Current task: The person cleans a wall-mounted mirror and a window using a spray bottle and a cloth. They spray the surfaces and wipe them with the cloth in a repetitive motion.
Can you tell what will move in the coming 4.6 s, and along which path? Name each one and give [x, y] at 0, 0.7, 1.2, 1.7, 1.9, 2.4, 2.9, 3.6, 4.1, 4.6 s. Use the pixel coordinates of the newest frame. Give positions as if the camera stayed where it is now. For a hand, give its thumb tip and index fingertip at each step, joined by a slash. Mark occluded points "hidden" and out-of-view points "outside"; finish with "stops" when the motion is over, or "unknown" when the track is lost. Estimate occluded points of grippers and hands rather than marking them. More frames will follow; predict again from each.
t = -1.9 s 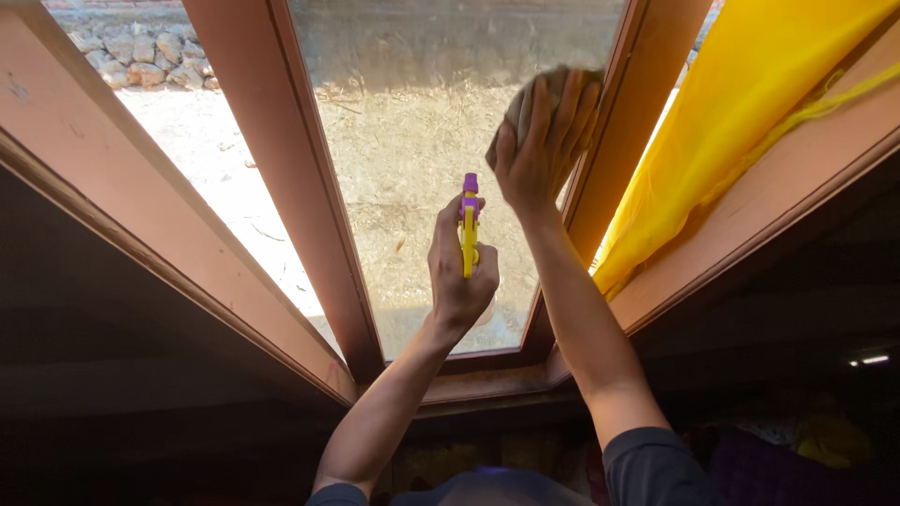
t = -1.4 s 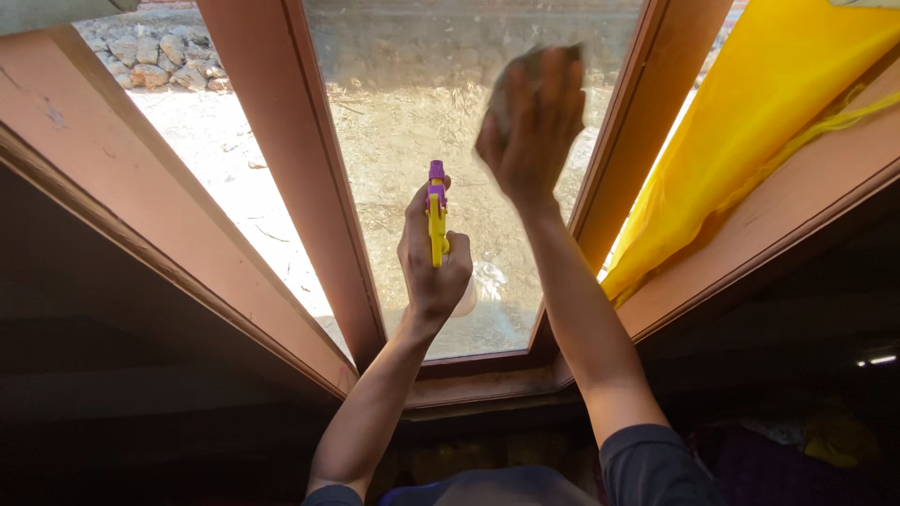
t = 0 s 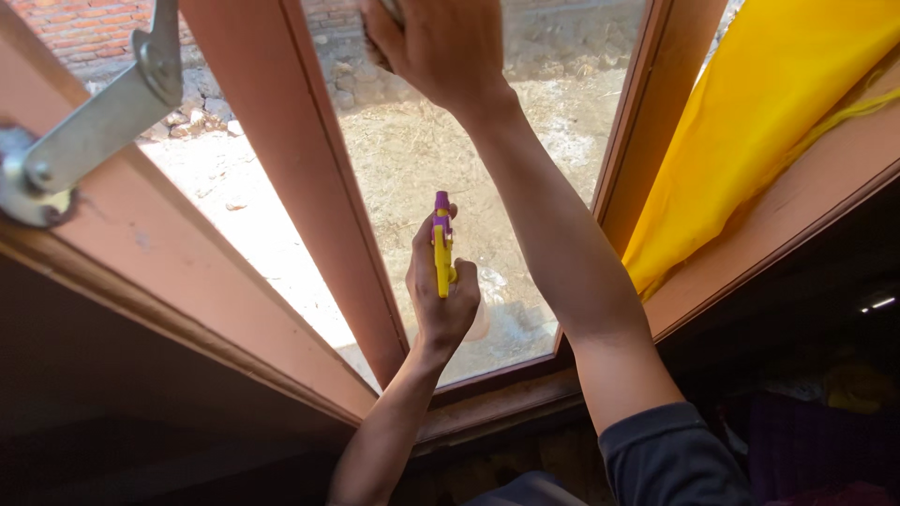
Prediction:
spray bottle with yellow and purple trigger: [444, 259] [477, 237] [487, 241] [474, 246] [466, 253] [460, 257] [434, 280] [395, 313] [413, 314] [449, 295]
gray-brown cleaning cloth: hidden [564, 44] [576, 23] [520, 87] [542, 151] [552, 147] [490, 148] [384, 143] [405, 197] [489, 184]
left hand: [456, 265]/[440, 210] [488, 240]/[477, 186] [499, 244]/[486, 191] [485, 249]/[471, 202] [478, 253]/[464, 206] [473, 259]/[458, 215] [448, 277]/[427, 234] [411, 305]/[379, 265] [426, 307]/[398, 264] [461, 292]/[441, 247]

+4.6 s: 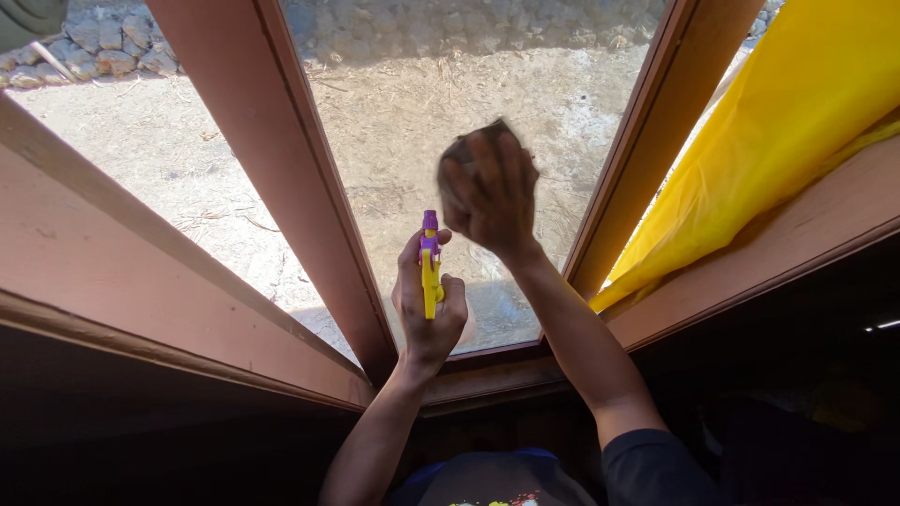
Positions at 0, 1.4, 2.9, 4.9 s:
spray bottle with yellow and purple trigger: [432, 280] [469, 242] [479, 227] [455, 247]
gray-brown cleaning cloth: [487, 167] [571, 112] outside outside
left hand: [445, 278]/[427, 229] [478, 246]/[471, 198] [490, 230]/[483, 178] [467, 249]/[455, 199]
right hand: [447, 184]/[452, 152] [526, 117]/[564, 77] [506, 22]/outside outside

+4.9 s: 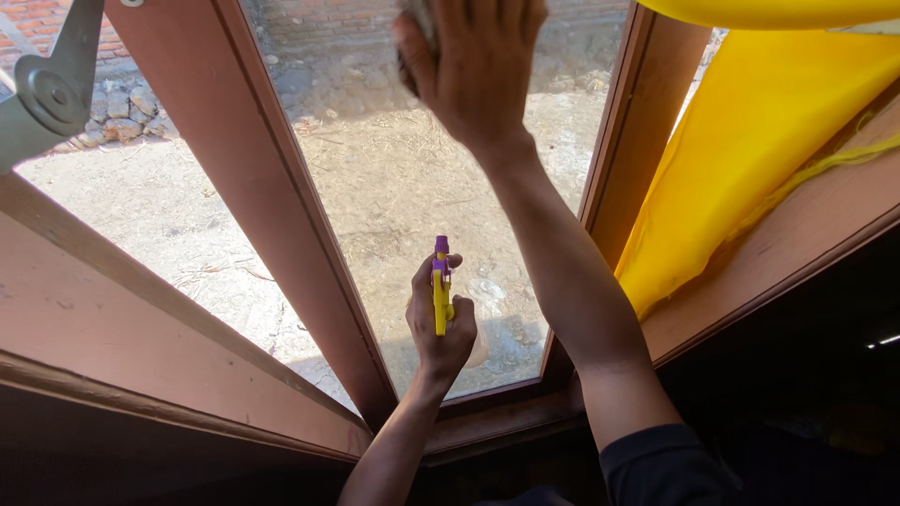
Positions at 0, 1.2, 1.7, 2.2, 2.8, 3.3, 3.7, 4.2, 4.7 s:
spray bottle with yellow and purple trigger: [442, 299] [395, 342] [407, 335] [448, 308] [474, 282] [476, 285] [466, 283] [484, 277] [501, 263]
gray-brown cleaning cloth: [453, 21] [352, 93] hidden hidden [562, 55] [520, 114] [532, 137] [531, 197] [538, 215]
left hand: [454, 299]/[438, 254] [413, 336]/[390, 293] [421, 327]/[401, 281] [461, 306]/[447, 261] [483, 283]/[473, 236] [488, 286]/[477, 238] [478, 286]/[467, 238] [495, 271]/[488, 226] [514, 252]/[501, 216]
right hand: [405, 32]/outside [302, 125]/[289, 57] unknown

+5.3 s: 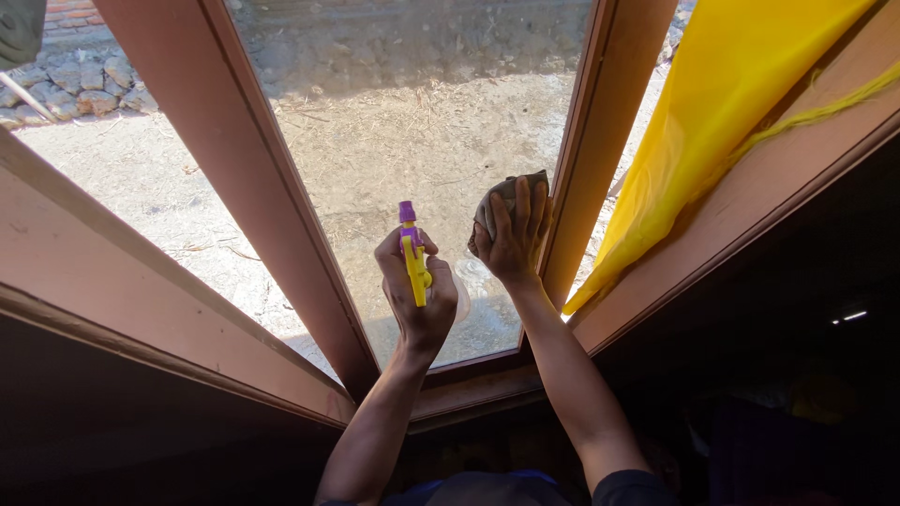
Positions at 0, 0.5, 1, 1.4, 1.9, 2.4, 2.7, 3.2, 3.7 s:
spray bottle with yellow and purple trigger: [416, 268] [388, 275] [452, 272] [402, 276] [380, 282] [421, 279] [439, 283] [429, 278] [405, 270]
gray-brown cleaning cloth: [510, 211] [510, 215] [510, 215] [510, 217] [509, 219] [508, 217] [509, 218] [472, 155] [490, 42]
left hand: [430, 261]/[412, 233] [404, 263]/[378, 234] [459, 258]/[446, 226] [418, 255]/[391, 230] [397, 265]/[368, 241] [430, 265]/[411, 239] [449, 269]/[435, 243] [436, 276]/[421, 229] [413, 267]/[391, 219]
right hand: [478, 224]/[493, 196] [479, 226]/[495, 197] [478, 227]/[494, 198] [477, 228]/[493, 200] [478, 226]/[494, 199] [475, 226]/[493, 198] [476, 228]/[495, 198] [424, 182]/[440, 140] [446, 61]/[475, 1]

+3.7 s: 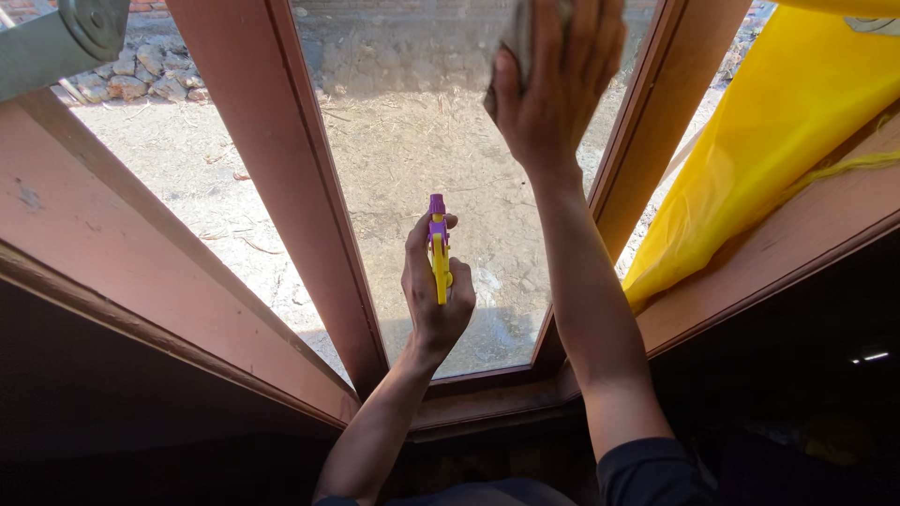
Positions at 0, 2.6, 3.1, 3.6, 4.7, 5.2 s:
spray bottle with yellow and purple trigger: [442, 264] [459, 260] [460, 267] [449, 277] [399, 291] [394, 293]
gray-brown cleaning cloth: [548, 42] [571, 16] [560, 0] [470, 12] hidden hidden
left hand: [449, 262]/[434, 212] [464, 262]/[454, 209] [468, 266]/[456, 215] [457, 277]/[443, 226] [407, 290]/[390, 240] [405, 289]/[386, 240]
right hand: [501, 58]/outside [523, 30]/outside [513, 2]/outside [402, 51]/outside unknown

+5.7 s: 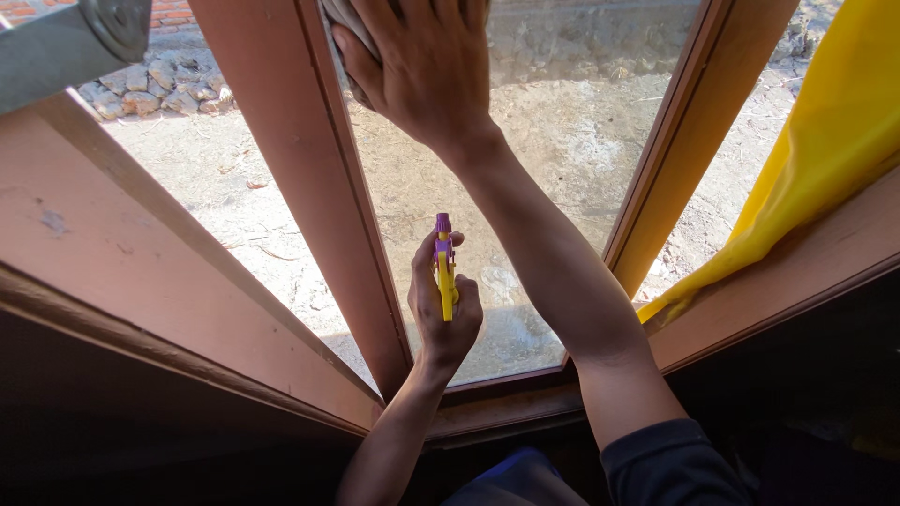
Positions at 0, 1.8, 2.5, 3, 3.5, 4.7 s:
spray bottle with yellow and purple trigger: [446, 281] [487, 260] [487, 263] [488, 264] [475, 267] [467, 279]
gray-brown cleaning cloth: hidden [584, 4] [582, 31] [554, 51] [577, 70] outside
left hand: [453, 279]/[437, 230] [493, 261]/[488, 210] [498, 263]/[490, 211] [498, 267]/[490, 213] [488, 269]/[478, 214] [480, 280]/[472, 225]

